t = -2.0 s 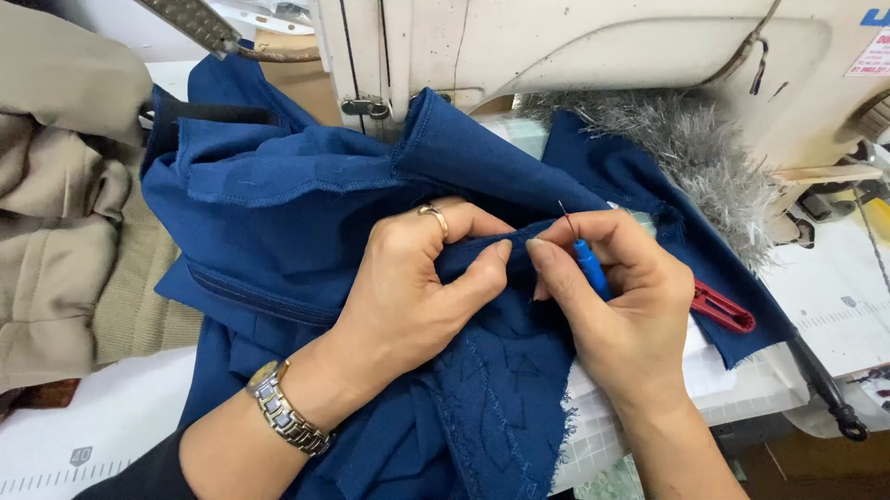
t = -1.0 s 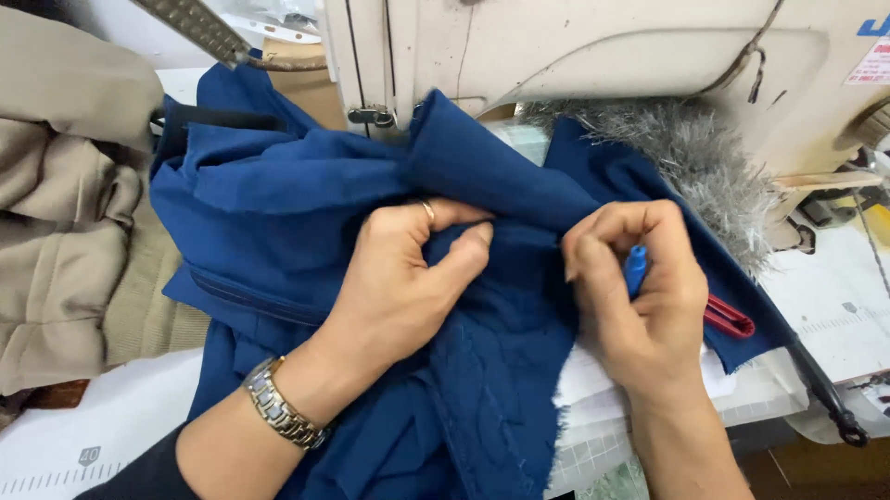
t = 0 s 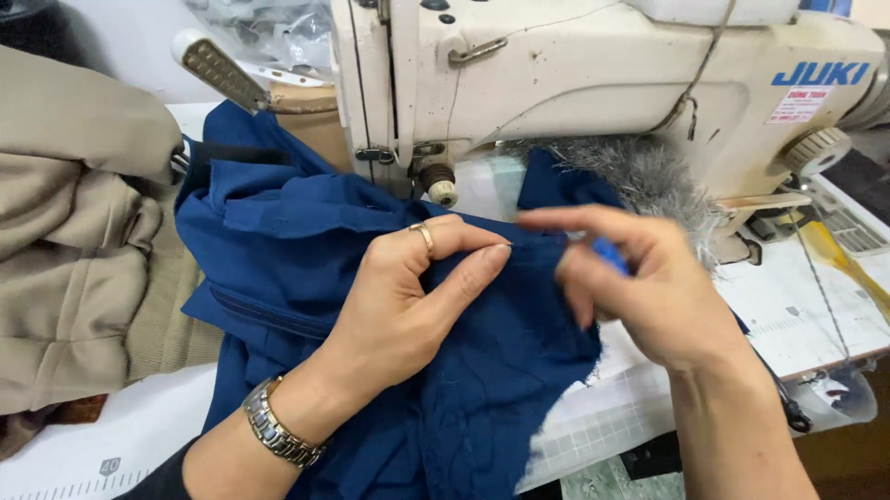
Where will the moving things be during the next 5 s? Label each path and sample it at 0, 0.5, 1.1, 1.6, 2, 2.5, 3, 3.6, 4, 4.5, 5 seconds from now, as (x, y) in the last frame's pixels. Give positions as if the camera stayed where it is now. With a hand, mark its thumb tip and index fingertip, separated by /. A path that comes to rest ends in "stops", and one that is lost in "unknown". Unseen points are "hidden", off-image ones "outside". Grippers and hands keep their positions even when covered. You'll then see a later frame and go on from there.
blue-handled seam ripper: (606, 253) (602, 240) (674, 212) (541, 243) (536, 267) (543, 276) (542, 277) stops
left hand: (502, 253)/(510, 255) (488, 249)/(489, 257) (493, 250)/(502, 245) (480, 239)/(494, 234) (479, 242)/(494, 237) (478, 243)/(502, 232) (477, 244)/(502, 232) (480, 248)/(501, 235) (477, 245)/(502, 233) (479, 248)/(500, 234) (500, 261)/(502, 244)
right hand: (562, 260)/(520, 221) (554, 245)/(560, 245) (642, 182)/(614, 194) (537, 222)/(519, 232) (529, 259)/(523, 267) (527, 260)/(532, 235) (522, 261)/(525, 231) (524, 260)/(515, 231) stops

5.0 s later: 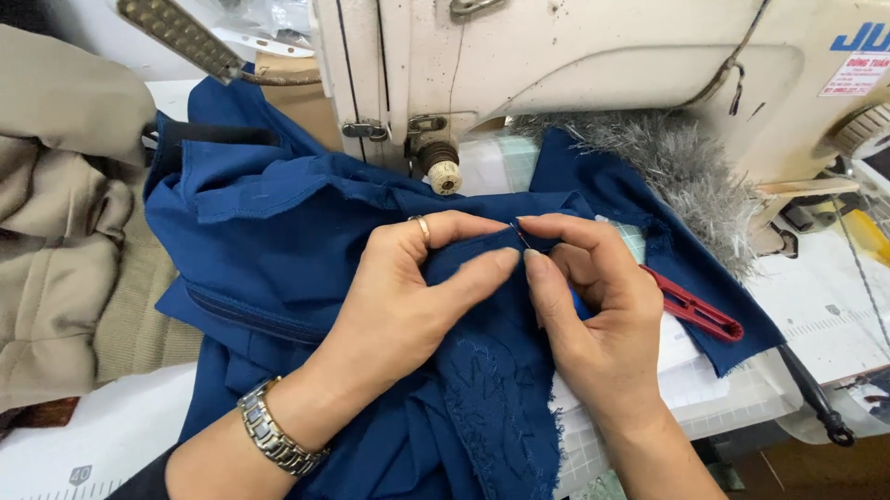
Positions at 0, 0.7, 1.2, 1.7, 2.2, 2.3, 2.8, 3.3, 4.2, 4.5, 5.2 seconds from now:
blue-handled seam ripper: (553, 278) (566, 262) (542, 274) (594, 270) (545, 284) stops
left hand: (511, 256)/(513, 235) (496, 249)/(496, 255) (479, 232)/(495, 238) stops
right hand: (533, 258)/(527, 228) (571, 259)/(537, 238) (538, 263)/(521, 228) (583, 244)/(573, 214) (526, 267)/(517, 231) stops

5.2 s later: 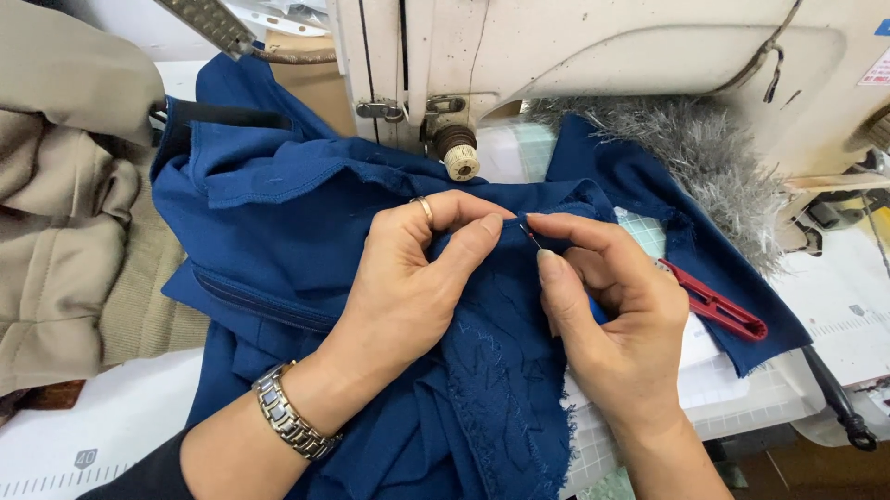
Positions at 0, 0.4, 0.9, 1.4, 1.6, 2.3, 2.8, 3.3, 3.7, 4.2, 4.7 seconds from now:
right hand: (545, 258)/(534, 224) (543, 258)/(535, 226) (541, 259)/(532, 224) (542, 259)/(533, 224) (543, 261)/(534, 226) (540, 260)/(536, 228) (542, 260)/(533, 230) (545, 269)/(520, 239) (557, 249)/(532, 212) stops

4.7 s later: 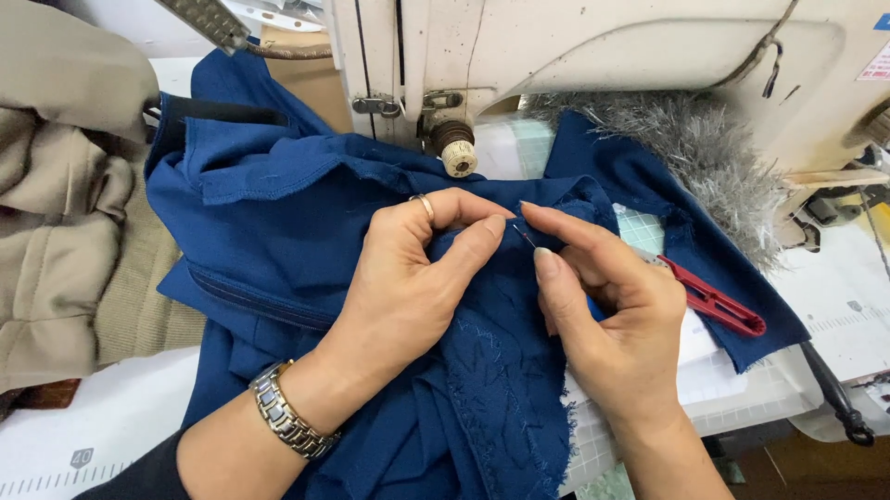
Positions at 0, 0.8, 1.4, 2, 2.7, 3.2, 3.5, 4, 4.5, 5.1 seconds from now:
left hand: (499, 222)/(515, 227) (500, 223)/(514, 230) (499, 220)/(512, 230) (502, 223)/(512, 231) (501, 222)/(512, 229) (501, 222)/(512, 230) (502, 222)/(513, 229) (499, 220)/(511, 230) (503, 222)/(513, 229) (515, 239)/(520, 243)

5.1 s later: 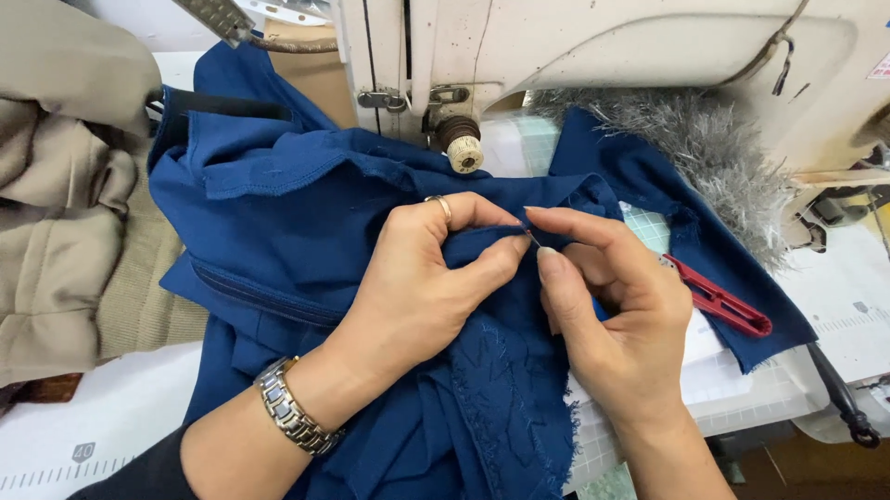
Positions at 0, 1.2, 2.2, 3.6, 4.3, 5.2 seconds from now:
blue-handled seam ripper: (567, 275) (582, 276) (578, 252) (605, 254) (582, 259) (603, 302)
left hand: (520, 236)/(525, 240) (522, 243)/(523, 248) (522, 240)/(530, 237) (519, 248)/(510, 253) (507, 264)/(510, 249) (509, 259)/(511, 245)
right hand: (548, 255)/(535, 215) (566, 257)/(541, 223) (569, 239)/(539, 208) (563, 241)/(574, 267) (543, 259)/(551, 287) (537, 262)/(559, 288)

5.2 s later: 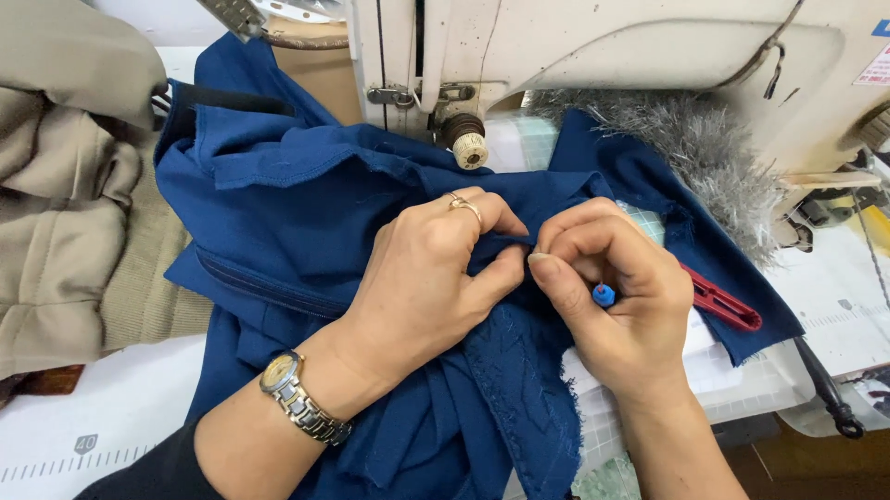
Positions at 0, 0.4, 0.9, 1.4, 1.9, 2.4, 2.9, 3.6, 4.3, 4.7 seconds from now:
blue-handled seam ripper: (602, 293) (595, 279) (709, 251) (642, 239) (579, 262) (575, 266) stops
left hand: (510, 252)/(513, 239) (506, 255)/(509, 241) (502, 220)/(487, 227) (524, 234)/(529, 242) (522, 224)/(532, 229) (523, 225)/(532, 231) (521, 225)/(532, 229) (524, 229)/(536, 233) (520, 230)/(539, 233) (509, 222)/(531, 229)
right hand: (538, 254)/(559, 279) (541, 245)/(556, 266) (631, 219)/(653, 232) (605, 209)/(599, 163) (554, 243)/(543, 205) (552, 242)/(542, 202) (549, 243)/(538, 203) stops

